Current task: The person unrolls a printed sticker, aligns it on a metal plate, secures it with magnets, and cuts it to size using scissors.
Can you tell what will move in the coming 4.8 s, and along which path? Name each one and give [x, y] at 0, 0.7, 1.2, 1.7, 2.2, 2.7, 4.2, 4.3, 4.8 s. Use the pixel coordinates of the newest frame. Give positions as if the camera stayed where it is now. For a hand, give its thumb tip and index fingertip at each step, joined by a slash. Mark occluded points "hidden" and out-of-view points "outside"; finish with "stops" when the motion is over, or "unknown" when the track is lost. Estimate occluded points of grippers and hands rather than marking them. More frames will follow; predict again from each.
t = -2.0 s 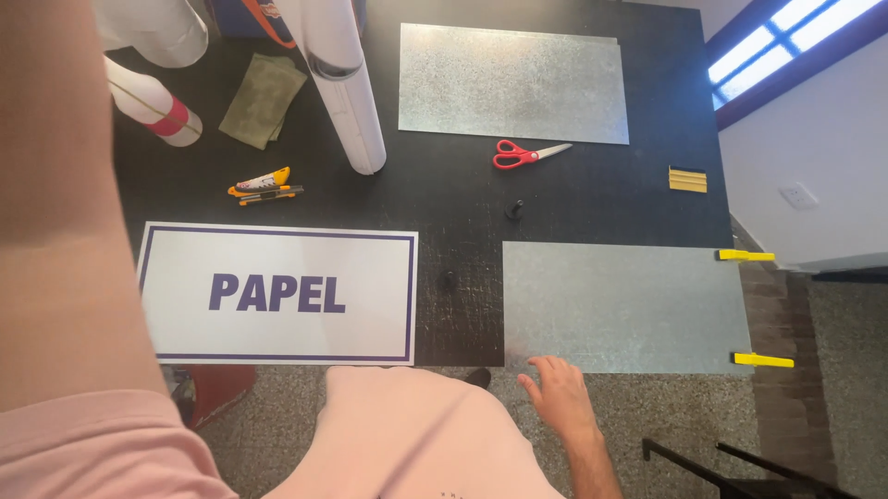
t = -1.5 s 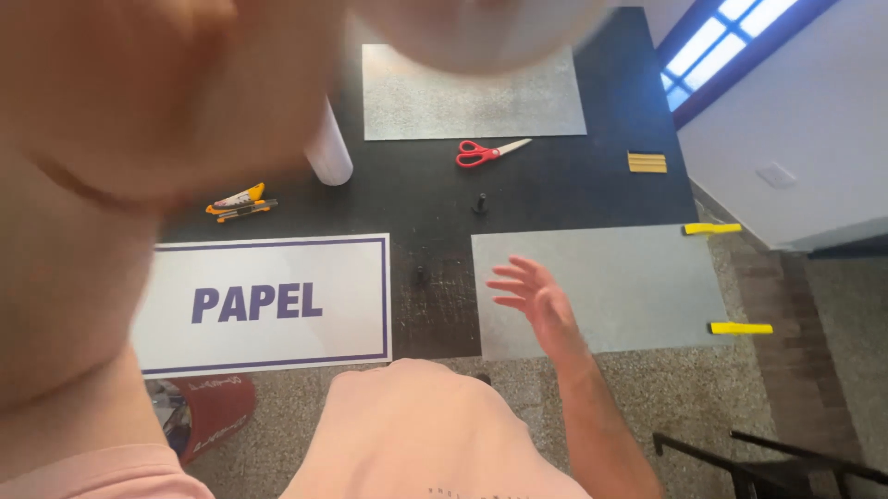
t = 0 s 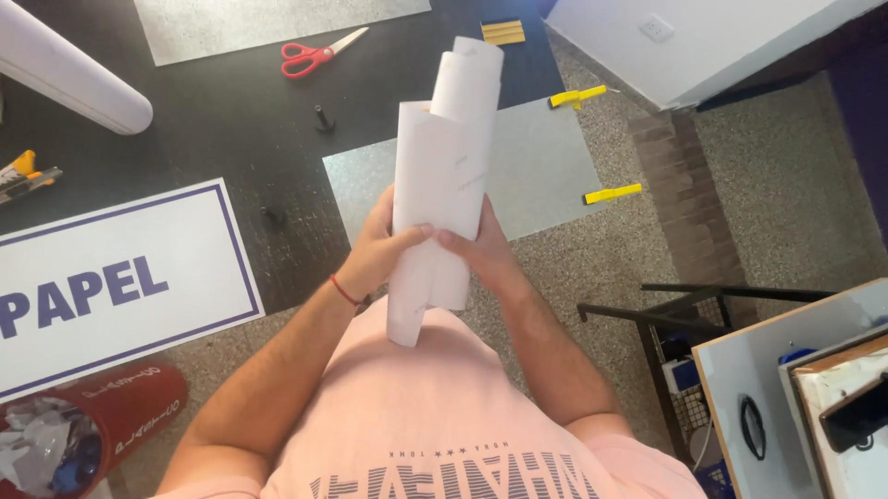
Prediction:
white sticker with yellow PLÁSTICO print: [441, 187] [422, 174] [436, 183] [483, 151] [586, 122] [532, 75] [448, 170] stops
left hand: [434, 221]/[418, 170] [346, 166]/[354, 144] [339, 198]/[335, 180] [405, 210]/[363, 178] [561, 25]/[573, 45] [399, 50]/[403, 78] [367, 203]/[343, 166] stops
right hand: [435, 225]/[463, 174] [495, 198]/[513, 170] [454, 222]/[475, 192] [565, 118]/[565, 102] [612, 15]/[605, 27] [554, 104]/[575, 62] [383, 200]/[376, 152] stops

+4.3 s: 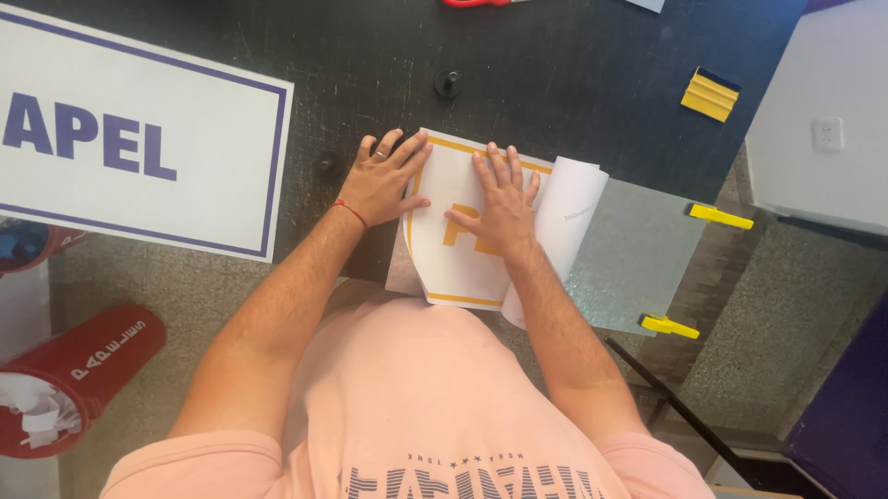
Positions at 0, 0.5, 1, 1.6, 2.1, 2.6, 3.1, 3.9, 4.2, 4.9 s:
white sticker with yellow PLÁSTICO print: [534, 229] [538, 229] [535, 229] [537, 229] [536, 229] [534, 228] [533, 228] [508, 215] [483, 221] [483, 229]
black round magnet with handle: [329, 166] [329, 166] [329, 166] [329, 166] [329, 166] [329, 166] [329, 166] [330, 155] [439, 137] [439, 159]
left hand: [428, 205]/[428, 148] [428, 208]/[429, 152] [426, 210]/[428, 150] [402, 241]/[427, 149] [401, 240]/[427, 149] [401, 242]/[427, 149] [400, 241]/[428, 149] [406, 225]/[421, 157] [390, 239]/[426, 146] [395, 244]/[425, 145]
right hand: [448, 214]/[473, 157] [451, 215]/[475, 158] [451, 215]/[474, 158] [449, 213]/[473, 157] [448, 214]/[473, 157] [447, 214]/[471, 155] [449, 215]/[471, 155] [323, 153]/[324, 146] [430, 137]/[433, 132] [447, 106]/[458, 65]

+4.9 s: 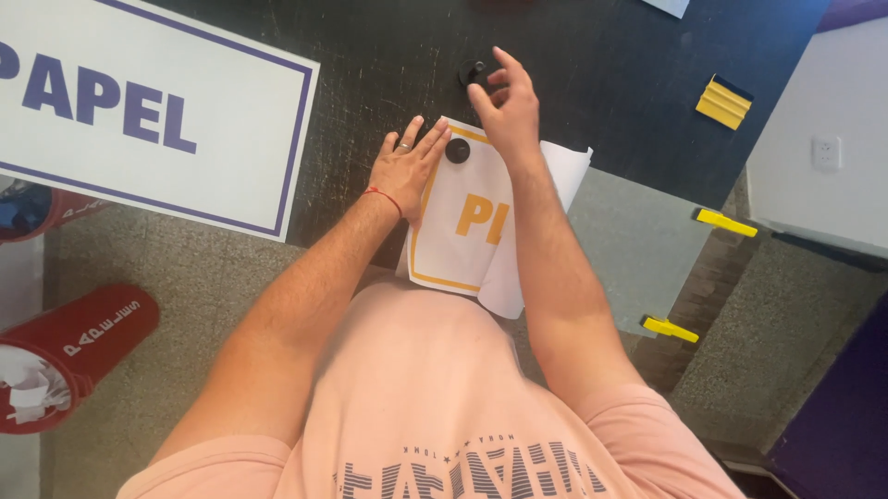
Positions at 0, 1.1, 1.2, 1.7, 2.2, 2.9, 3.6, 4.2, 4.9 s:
white sticker with yellow PLÁSTICO print: [499, 222] [498, 216] [496, 219] [560, 230] [554, 233] [544, 237] [562, 237] [561, 239] [552, 239]
black round magnet with handle: [473, 75] [435, 235] [433, 236] [603, 223] [655, 217] [717, 245] [731, 238] [730, 238] [757, 247]
left hand: [411, 231]/[448, 134] [403, 270]/[420, 231] [402, 272]/[420, 231] [397, 267]/[420, 229] [392, 271]/[413, 231] [650, 241]/[670, 206] [651, 237]/[665, 203] stops
right hand: [474, 97]/[489, 57] [414, 271]/[435, 248] [417, 270]/[436, 249] [586, 231]/[606, 227] [646, 216]/[661, 211] [706, 230]/[717, 253] [717, 222]/[735, 245] [715, 221]/[733, 244] [760, 237]/[748, 249]

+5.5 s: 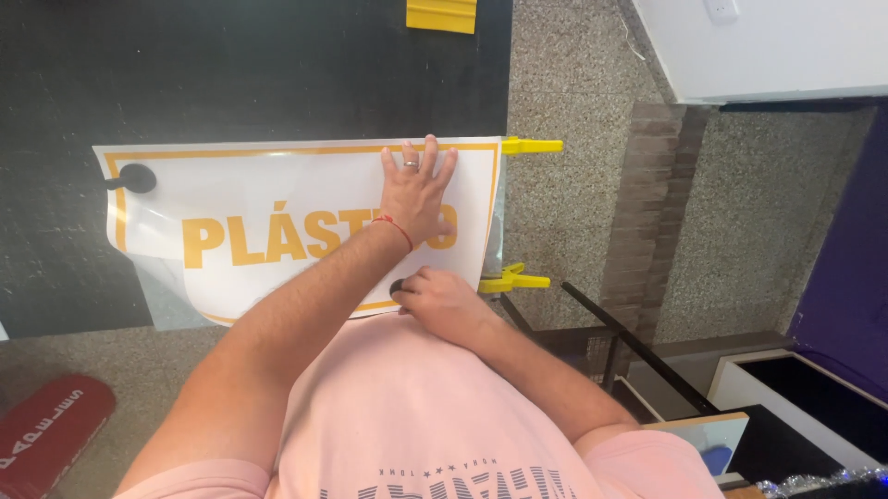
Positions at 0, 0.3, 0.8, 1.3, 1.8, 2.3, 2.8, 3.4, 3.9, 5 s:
black round magnet with handle: [398, 290] hidden hidden hidden hidden hidden hidden hidden [378, 265] [378, 265]
yellow spring clamp: [531, 146] [531, 146] [531, 146] [505, 150] [554, 149] [527, 155] [498, 152] [507, 143] [521, 146] [521, 146]
left hand: [449, 232]/[452, 154] [448, 233]/[462, 153] [441, 232]/[466, 151] [438, 231]/[468, 152] [447, 195]/[472, 157] [447, 202]/[496, 160] [455, 198]/[503, 164] [455, 192]/[496, 159] [484, 293]/[491, 249] [499, 294]/[502, 250]
right hand: [397, 309]/[400, 300] [374, 285]/[379, 279] [439, 273]/[427, 260] [514, 178]/[507, 150] [569, 171]/[568, 153] [537, 172]/[543, 161] [514, 161]/[519, 152] [518, 168]/[524, 126] [501, 294]/[505, 271] [521, 283]/[526, 274]

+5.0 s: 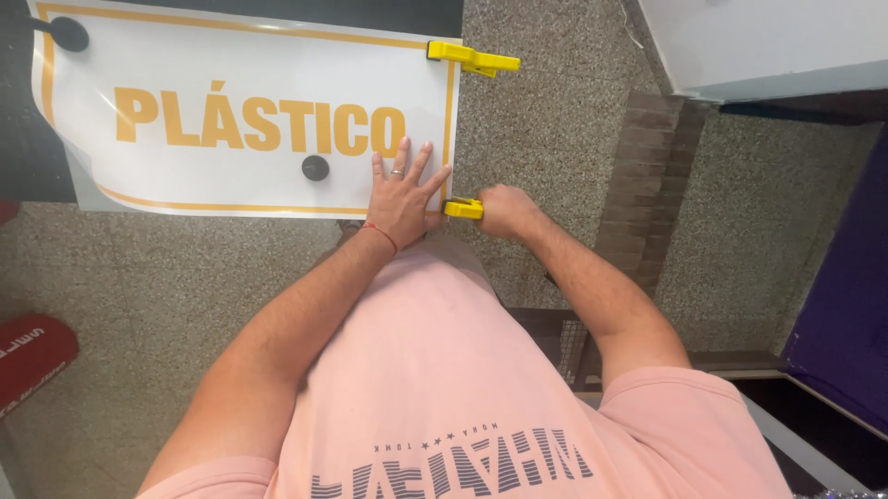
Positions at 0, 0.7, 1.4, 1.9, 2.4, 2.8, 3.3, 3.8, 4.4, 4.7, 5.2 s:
white sticker with yellow PLÁSTICO print: [257, 122] [261, 117] [216, 119] [219, 112] [231, 106] [234, 107] [222, 102] [218, 104] stops
black round magnet with handle: [65, 33] [65, 33] [65, 33] [65, 33] [65, 33] [65, 33] [65, 33] [56, 19] [238, 29] [258, 46] [265, 52]
black round magnet with handle: [315, 168] [315, 168] [315, 168] [311, 164] [315, 159] [290, 188] hidden hidden [279, 187] stops
left hand: [443, 214]/[449, 165] [444, 218]/[451, 164] [139, 199]/[133, 180] [113, 199]/[97, 157] [111, 203]/[91, 131] [109, 203]/[90, 132] [102, 205]/[88, 132] [80, 150]/[72, 73] [73, 164]/[61, 53] [79, 164]/[61, 52] [72, 162]/[55, 50]
right hand: [474, 216]/[482, 210] [454, 220]/[460, 204] [298, 198]/[297, 140] [300, 168]/[306, 147] [306, 157]/[315, 158] [281, 190]/[291, 185] [188, 153]/[195, 120] [43, 24]/[48, 9] [223, 24]/[226, 14] [245, 47]/[253, 41] [236, 88]/[244, 44]

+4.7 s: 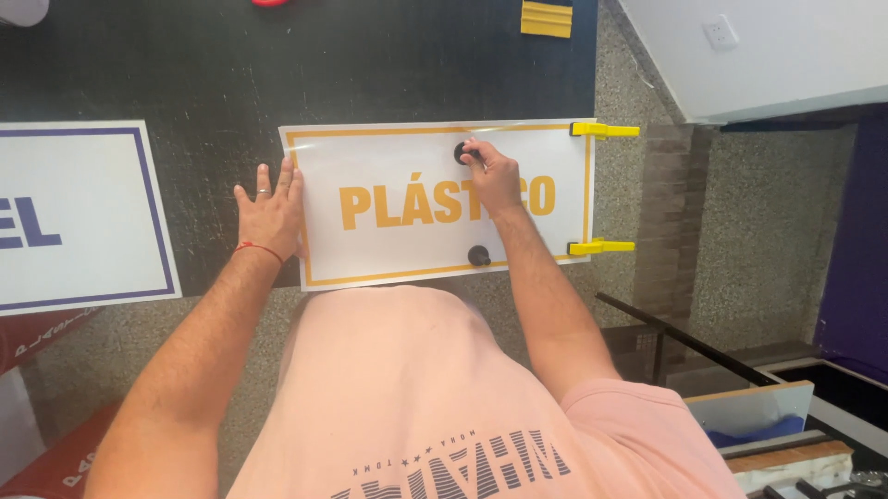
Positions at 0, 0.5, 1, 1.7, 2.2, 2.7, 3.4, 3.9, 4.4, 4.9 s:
left hand: [299, 260]/[297, 174] [297, 259]/[296, 174] [310, 250]/[300, 195] [295, 324]/[293, 331] [343, 275]/[332, 252] [340, 281]/[332, 268] [336, 283]/[329, 270] [312, 284]/[304, 272] [307, 289]/[309, 271] [323, 270]/[306, 269]
right hand: [461, 155]/[463, 150] [464, 187]/[478, 156] [465, 234]/[469, 208] [387, 267]/[375, 255] [348, 275]/[340, 261] [334, 277]/[329, 263] [327, 279]/[321, 267] [330, 273]/[321, 265] [343, 269]/[335, 268] [341, 246]/[332, 246]

